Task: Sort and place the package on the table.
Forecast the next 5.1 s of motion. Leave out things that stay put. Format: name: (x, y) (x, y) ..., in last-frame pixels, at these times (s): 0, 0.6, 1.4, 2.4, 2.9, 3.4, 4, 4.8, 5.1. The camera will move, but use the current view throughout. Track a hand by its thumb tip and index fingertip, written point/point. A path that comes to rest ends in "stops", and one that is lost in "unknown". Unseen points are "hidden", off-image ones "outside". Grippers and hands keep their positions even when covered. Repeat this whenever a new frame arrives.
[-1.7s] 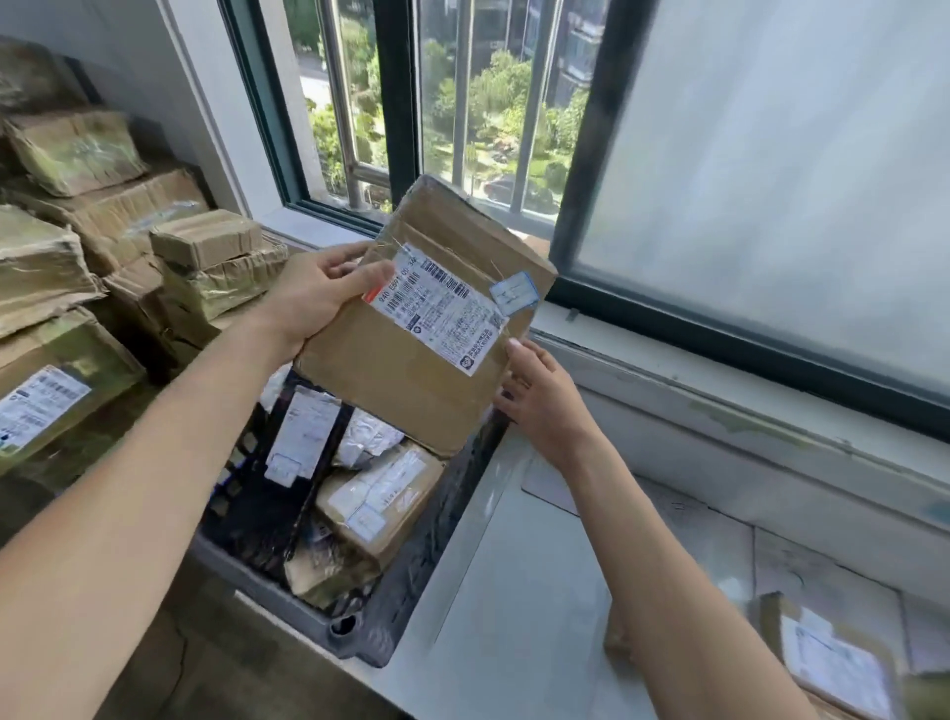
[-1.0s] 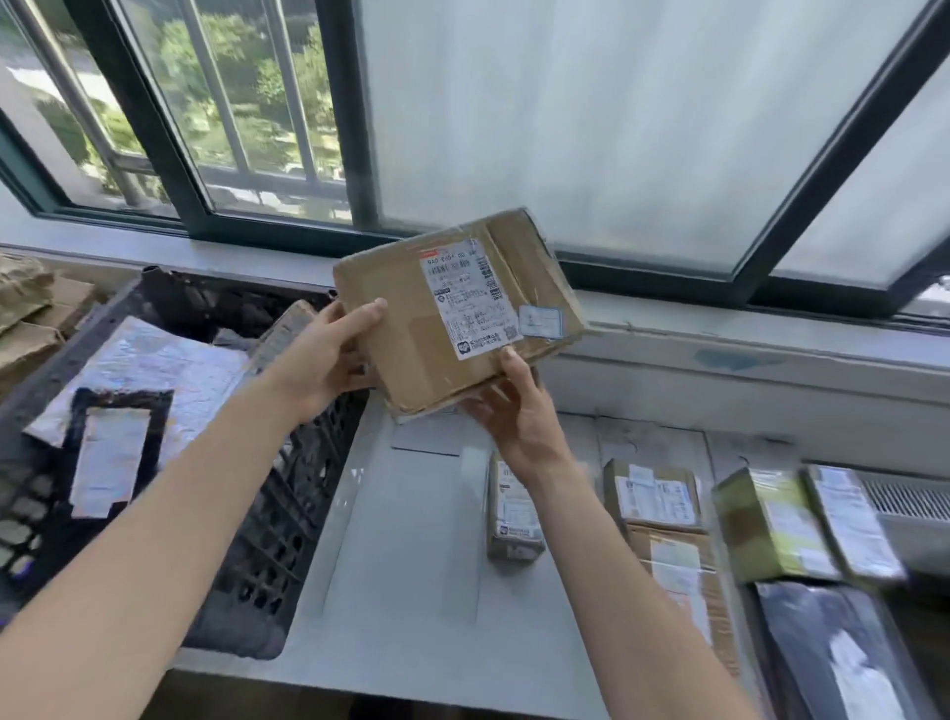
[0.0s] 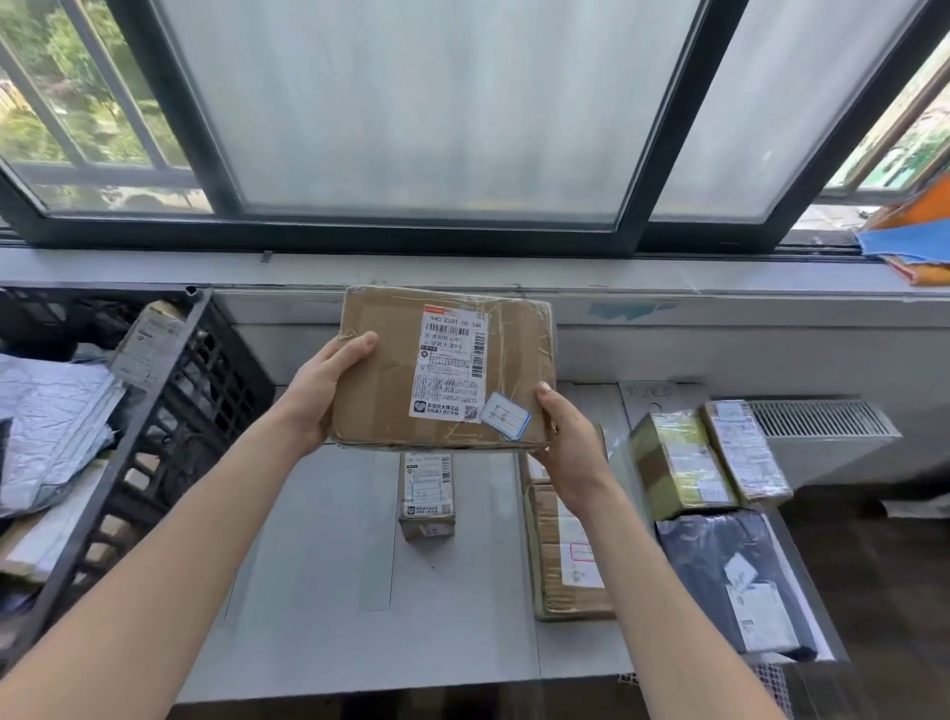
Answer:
large taped cardboard box: (442, 370) (470, 371) (514, 449) (489, 480) (489, 478) (487, 474) (491, 475) (479, 450) (479, 450)
left hand: (376, 339)/(382, 340) (408, 330)/(413, 325) (484, 364)/(487, 382) (476, 411)/(475, 409) (478, 414)/(478, 412) (479, 411)/(477, 407) (420, 387)/(403, 385) outside outside
right hand: (532, 391)/(514, 396) (541, 405)/(564, 384) (496, 517)/(569, 466) (454, 552)/(528, 506) (459, 557)/(532, 507) (455, 549)/(532, 499) (482, 506)/(540, 464) (17, 412)/(55, 347) outside

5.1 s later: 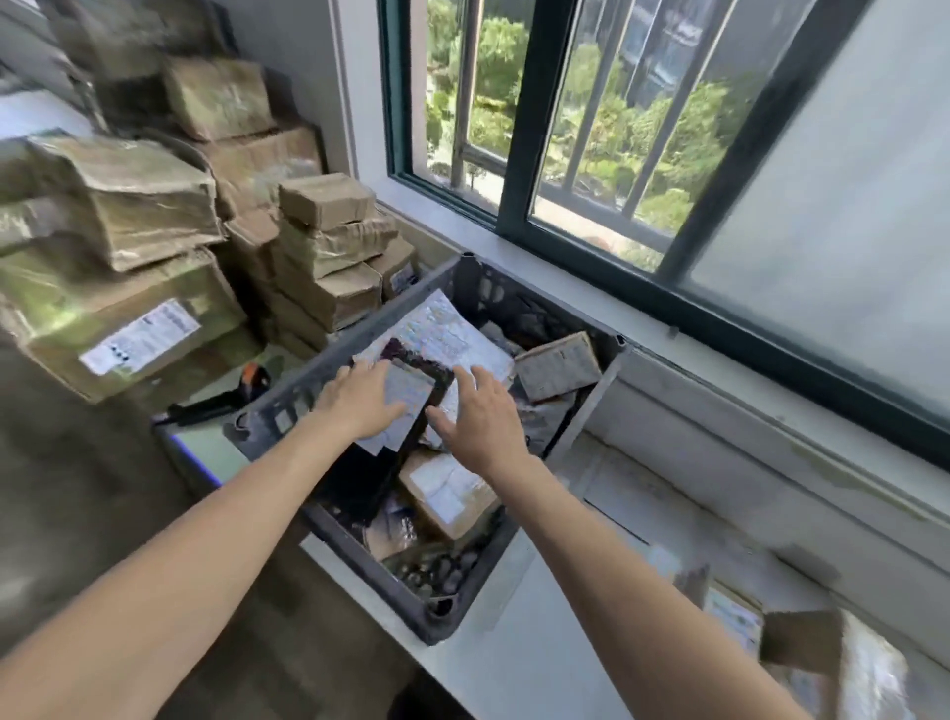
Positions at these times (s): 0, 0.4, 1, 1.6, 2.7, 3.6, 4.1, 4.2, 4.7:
black bubble mailer: (386, 430) (381, 443) (537, 322) (682, 425) (765, 558) (695, 520) (617, 563) (613, 564) (592, 576)
left hand: (410, 401)/(384, 359) (381, 399)/(372, 384) (448, 312)/(444, 303) (646, 349)/(644, 355) (731, 491)/(745, 443) (633, 488)/(632, 478) (570, 532)/(576, 533) (567, 537)/(577, 546) (562, 553)/(556, 569)
right hand: (431, 405)/(460, 364) (430, 401)/(461, 378) (613, 342)/(613, 346) (789, 488)/(755, 467) (795, 556)/(797, 561) (734, 549)/(731, 543) (649, 587)/(646, 581) (644, 590)/(638, 585) (619, 607)/(610, 607)

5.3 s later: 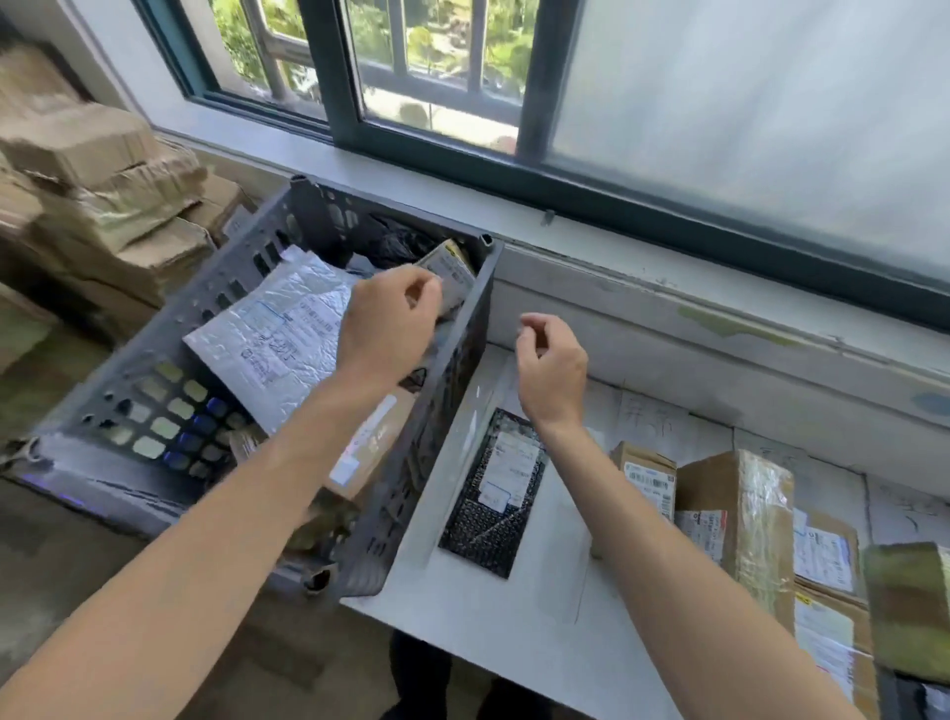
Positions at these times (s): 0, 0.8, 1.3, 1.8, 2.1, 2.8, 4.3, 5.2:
silvery white padded mailer: (282, 338) (327, 332) (443, 251) (554, 414) (535, 460) (520, 480) (511, 532) (511, 532)
white padded mailer: hidden hidden (300, 319) (300, 319) (300, 319) (300, 319) (317, 323) (494, 269)
left hand: (432, 280)/(440, 286) (241, 317)/(244, 319) (348, 262)/(357, 267) (503, 387)/(510, 395) (491, 436)/(489, 423) (498, 450)/(489, 436) (275, 326)/(240, 320) (400, 271)/(403, 275)
right hand: (529, 331)/(522, 321) (348, 348)/(374, 343) (507, 283)/(502, 287) (634, 449)/(646, 438) (613, 494)/(618, 482) (570, 493)/(586, 487) (341, 338)/(373, 321) (553, 301)/(566, 291)

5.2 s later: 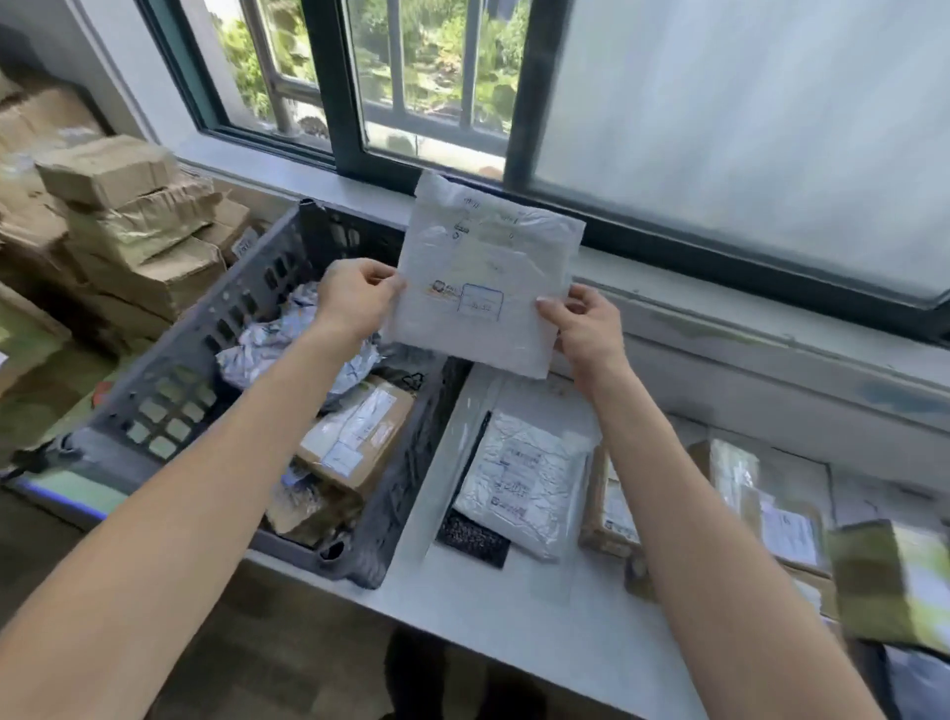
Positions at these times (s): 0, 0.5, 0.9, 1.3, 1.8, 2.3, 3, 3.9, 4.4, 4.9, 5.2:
white padded mailer: (484, 276) (554, 432) (532, 470) (532, 468) (516, 479) (516, 479) (516, 479) (516, 479) (516, 479) hidden hidden
crumpled gray plastic parcel: (289, 344) (289, 344) (289, 344) (289, 344) (289, 344) (305, 332) (330, 308) (542, 332) (560, 424) (530, 481) (521, 487)
left hand: (401, 278)/(403, 282) (477, 417)/(484, 418) (462, 452)/(470, 457) (504, 426)/(504, 420) (318, 337)/(322, 322) (266, 390)/(284, 347) (225, 336)/(227, 304) (472, 309)/(486, 337) (506, 403)/(511, 389) (487, 446)/(494, 445) (487, 449)/(482, 435)
right hand: (537, 301)/(548, 293) (616, 455)/(615, 451) (580, 488)/(584, 489) (563, 468)/(584, 452) (414, 320)/(425, 293) (336, 369)/(357, 367) (363, 322)/(371, 318) (598, 339)/(598, 342) (620, 426)/(623, 431) (591, 494)/(592, 486) (592, 482)/(591, 468)

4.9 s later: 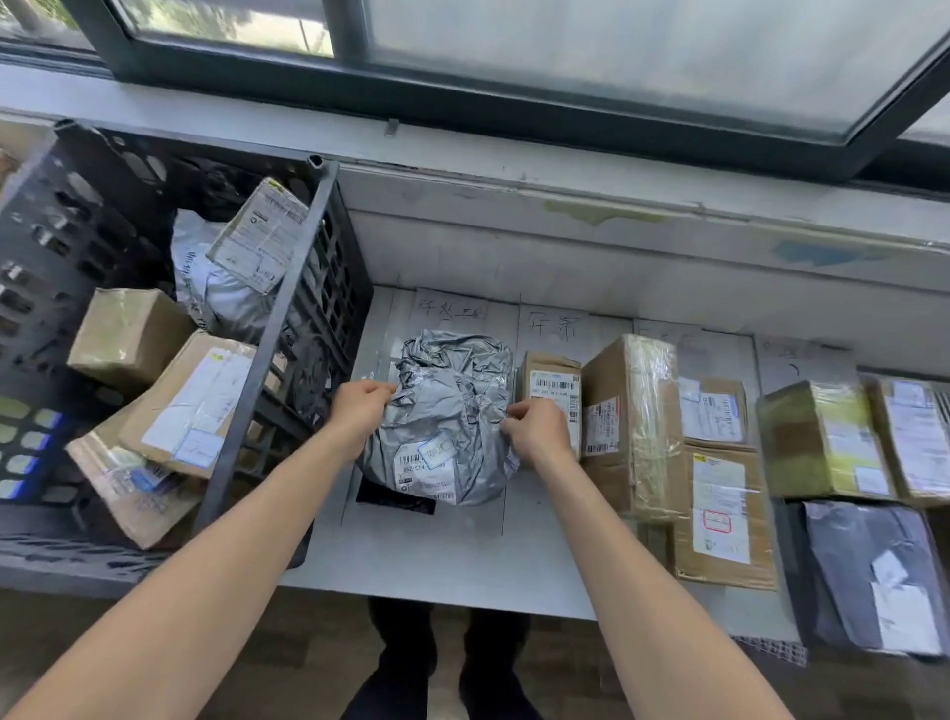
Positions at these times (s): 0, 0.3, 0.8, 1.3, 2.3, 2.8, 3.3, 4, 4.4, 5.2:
small cardboard box with white label: (193, 404) (193, 404) (193, 404) (185, 414) (99, 237) (389, 223) (614, 300) (775, 392) (740, 434) (733, 477)
left hand: (385, 393)/(396, 389) (385, 396)/(382, 380) (308, 265)/(312, 243) (153, 395)/(124, 410) (10, 210)/(37, 196) (308, 196)/(308, 176) (560, 271)/(560, 259) (785, 382)/(766, 371) (767, 434)/(755, 413) (765, 489)/(728, 459)
right hand: (507, 420)/(511, 411) (505, 408)/(505, 392) (375, 308)/(375, 289) (181, 338)/(197, 323) (183, 194)/(212, 176) (464, 200)/(476, 190) (670, 305)/(689, 280) (833, 408)/(839, 386) (791, 438)/(790, 425) (791, 477)/(790, 473)

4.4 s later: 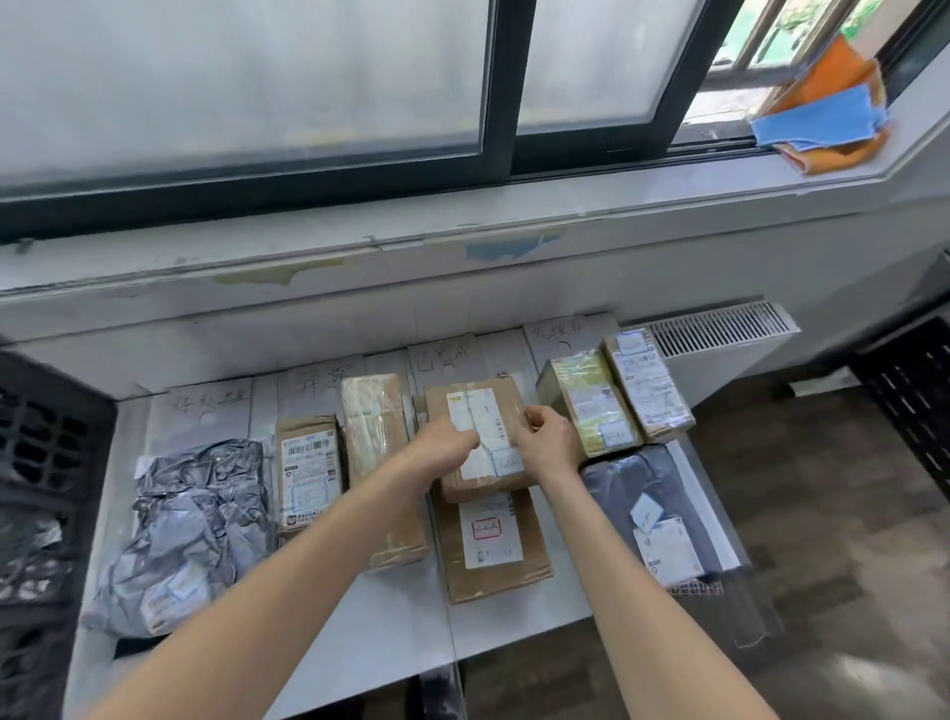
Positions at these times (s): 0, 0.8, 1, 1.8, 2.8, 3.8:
small cardboard box with white label: (481, 436) (486, 483) (488, 496) (484, 476) stops
left hand: (475, 436)/(476, 415) (481, 491)/(464, 468) (482, 508)/(480, 480) (220, 433)/(176, 390) outside outside
right hand: (522, 425)/(528, 410) (528, 463)/(535, 456) (532, 473)/(537, 466) (277, 414)/(292, 355) outside outside

